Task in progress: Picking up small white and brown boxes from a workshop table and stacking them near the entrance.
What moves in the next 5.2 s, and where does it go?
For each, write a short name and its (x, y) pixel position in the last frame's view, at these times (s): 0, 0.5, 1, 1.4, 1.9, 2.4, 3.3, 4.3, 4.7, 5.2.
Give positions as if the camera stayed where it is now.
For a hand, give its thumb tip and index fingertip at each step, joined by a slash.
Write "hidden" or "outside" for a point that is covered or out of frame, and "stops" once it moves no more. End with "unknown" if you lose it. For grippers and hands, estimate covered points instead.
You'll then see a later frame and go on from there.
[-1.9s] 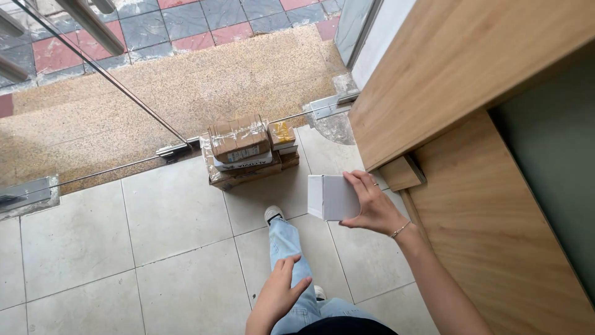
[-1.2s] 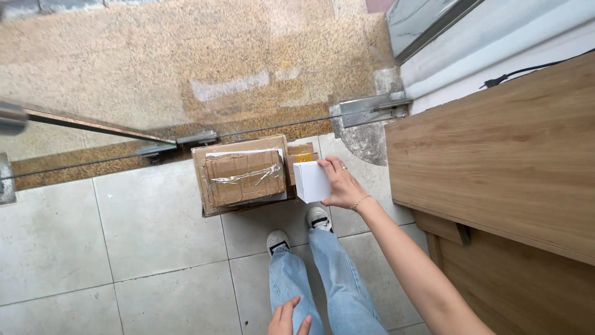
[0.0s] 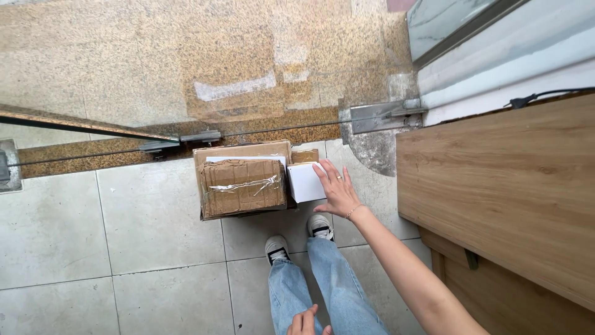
right hand: (316, 211)/(315, 164) (318, 268)/(305, 239) outside outside outside outside outside outside outside outside

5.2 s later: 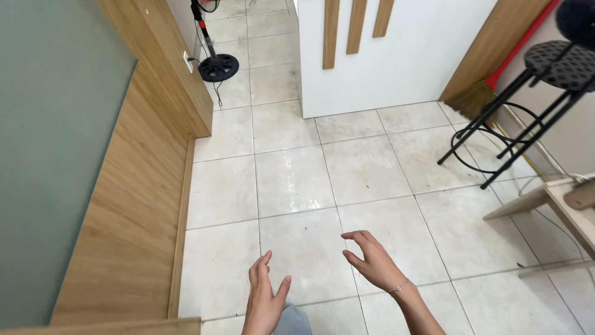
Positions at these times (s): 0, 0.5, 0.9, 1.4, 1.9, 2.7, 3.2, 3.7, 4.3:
left hand: (288, 275)/(267, 251) (244, 141)/(233, 130) (246, 90)/(237, 81) (245, 40)/(235, 33) outside outside outside outside outside
right hand: (343, 251)/(343, 239) (291, 123)/(297, 102) (280, 78)/(288, 52) (268, 17)/(274, 7) outside outside outside outside outside

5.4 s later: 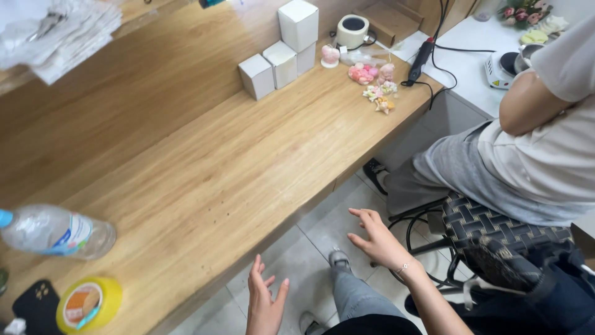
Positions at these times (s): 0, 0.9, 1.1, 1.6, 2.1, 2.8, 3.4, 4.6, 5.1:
larger white box with creased lid: (298, 24) (299, 30) (302, 40) (302, 48) (284, 116) outside outside outside outside
left hand: (286, 280)/(254, 254) (274, 194)/(257, 191) (269, 198)/(254, 193) (287, 101)/(266, 100) (273, 105)/(245, 103) outside outside outside outside
right hand: (349, 236)/(350, 208) (293, 36)/(302, 16) (288, 40)/(302, 24) (320, 36)/(313, 20) (287, 81)/(263, 101) outside outside outside outside

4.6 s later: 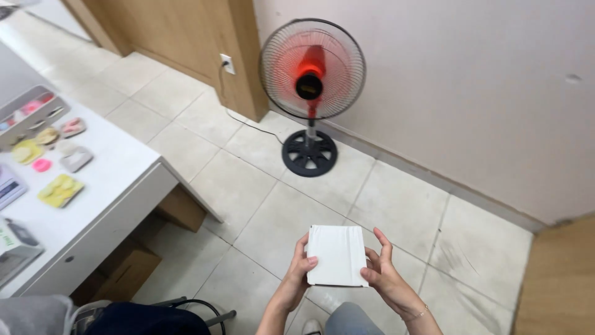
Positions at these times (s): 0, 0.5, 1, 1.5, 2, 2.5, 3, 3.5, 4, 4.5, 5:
larger white box with creased lid: (337, 256) (272, 153) (222, 124) (149, 69) (115, 30) (86, 23) outside outside outside outside outside
left hand: (314, 258)/(309, 234) (255, 156)/(249, 157) (206, 126)/(207, 140) (133, 69)/(133, 83) (106, 40)/(106, 53) (85, 40)/(88, 52) outside/(24, 11) outside outside outside outside
right hand: (364, 262)/(376, 230) (288, 144)/(292, 130) (229, 102)/(231, 106) (158, 49)/(162, 48) (120, 27)/(99, 6) (86, 7)/outside outside outside outside outside outside

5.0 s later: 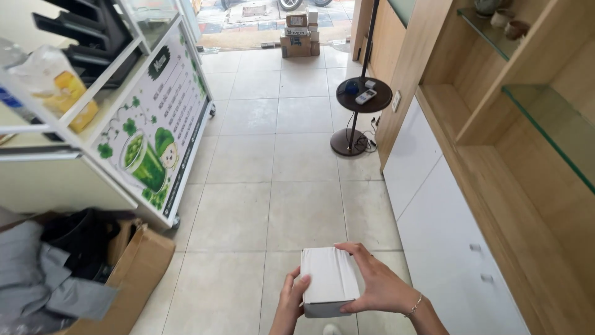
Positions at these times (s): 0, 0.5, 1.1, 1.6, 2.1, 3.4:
larger white box with creased lid: (331, 281) (307, 172) (291, 88) (296, 43) (298, 17) outside
left hand: (305, 277)/(304, 270) (290, 176)/(289, 181) (285, 92)/(282, 97) (291, 46)/(287, 54) (294, 18)/(292, 26) outside
right hand: (344, 315)/(337, 248) (312, 175)/(310, 141) (288, 87)/(292, 65) (296, 39)/(297, 27) (298, 16)/(301, 4) outside

